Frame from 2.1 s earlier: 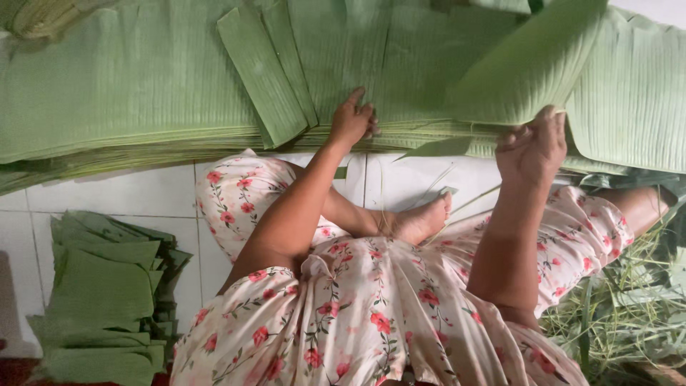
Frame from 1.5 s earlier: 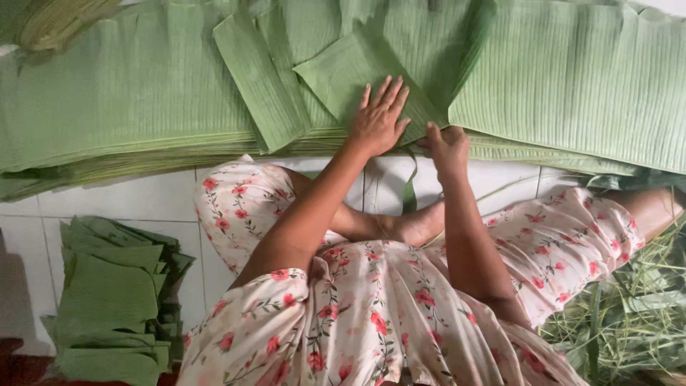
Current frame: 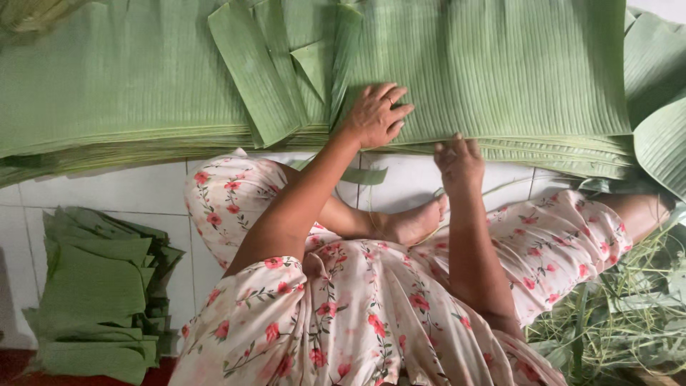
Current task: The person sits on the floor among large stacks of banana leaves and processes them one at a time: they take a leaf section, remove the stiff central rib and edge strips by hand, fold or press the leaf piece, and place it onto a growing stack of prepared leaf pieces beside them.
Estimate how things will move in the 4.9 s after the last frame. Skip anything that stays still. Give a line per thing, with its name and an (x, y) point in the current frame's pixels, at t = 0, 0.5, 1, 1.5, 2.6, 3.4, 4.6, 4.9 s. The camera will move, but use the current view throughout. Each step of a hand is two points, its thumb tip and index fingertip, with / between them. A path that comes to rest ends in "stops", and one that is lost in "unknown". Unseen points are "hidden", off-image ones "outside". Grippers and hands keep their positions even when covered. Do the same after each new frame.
wide banana leaf section: (504, 70) (533, 64) (560, 117) (509, 132) (460, 58) (429, 72) (366, 75) (322, 46)
curled pale banana leaf section: (665, 145) (665, 145) (665, 145) (665, 145) (665, 145) (665, 145) (567, 101) (574, 111)
left hand: (398, 124)/(407, 108) (411, 127)/(415, 97) (403, 117)/(399, 94) (382, 97)/(361, 66) (403, 118)/(412, 94) (340, 57)/(342, 45) (407, 126)/(410, 95) (403, 121)/(396, 86)
right hand: (452, 134)/(449, 131) (488, 133)/(487, 126) (564, 199)/(564, 188) (537, 185)/(538, 177) (461, 128)/(456, 126) (437, 167)/(432, 169) (452, 136)/(447, 135) (537, 185)/(537, 179)

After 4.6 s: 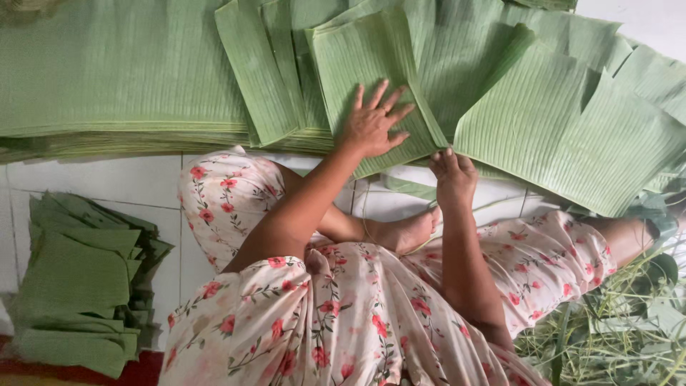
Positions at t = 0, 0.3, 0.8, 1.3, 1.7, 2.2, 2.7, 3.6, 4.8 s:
wide banana leaf section: (370, 84) (327, 51) (327, 51) (327, 51) (327, 51) (327, 51) hidden hidden hidden
curled pale banana leaf section: (563, 131) (572, 138) (494, 131) (435, 92) (446, 84) (474, 85) (538, 146) (421, 96) (386, 85)
narrow banana leaf piece: hidden hidden hidden hidden hidden hidden hidden (358, 92) (235, 81)
left hand: (406, 136)/(411, 107) (402, 132)/(398, 97) (410, 109)/(392, 81) (349, 87)/(343, 72) (407, 127)/(417, 109) (405, 132)/(415, 101) (405, 122)/(407, 93) (351, 81)/(365, 74) (416, 128)/(424, 104)
right hand: (450, 150)/(444, 148) (528, 205)/(529, 200) (400, 196)/(394, 199) (451, 146)/(448, 148) (438, 136)/(435, 141) (454, 153)/(451, 148) (570, 230)/(554, 223) (454, 140)/(451, 146) (435, 141)/(426, 145)

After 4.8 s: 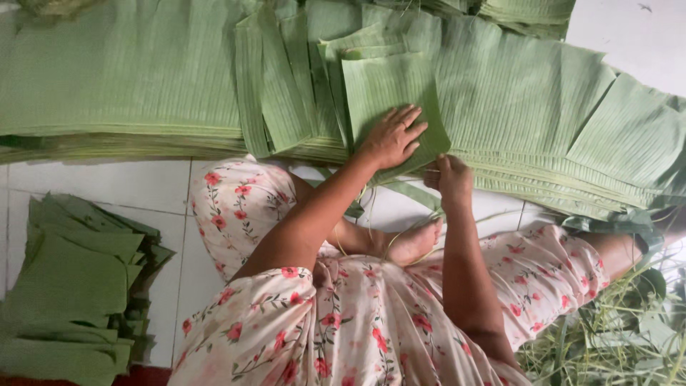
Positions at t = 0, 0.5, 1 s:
thin leaf edge strip: hidden (446, 119) (448, 174)
left hand: (418, 143)/(427, 121) (415, 150)/(421, 124) (411, 142)/(410, 110)
right hand: (436, 156)/(427, 160) (475, 170)/(471, 170) (405, 199)/(401, 202)

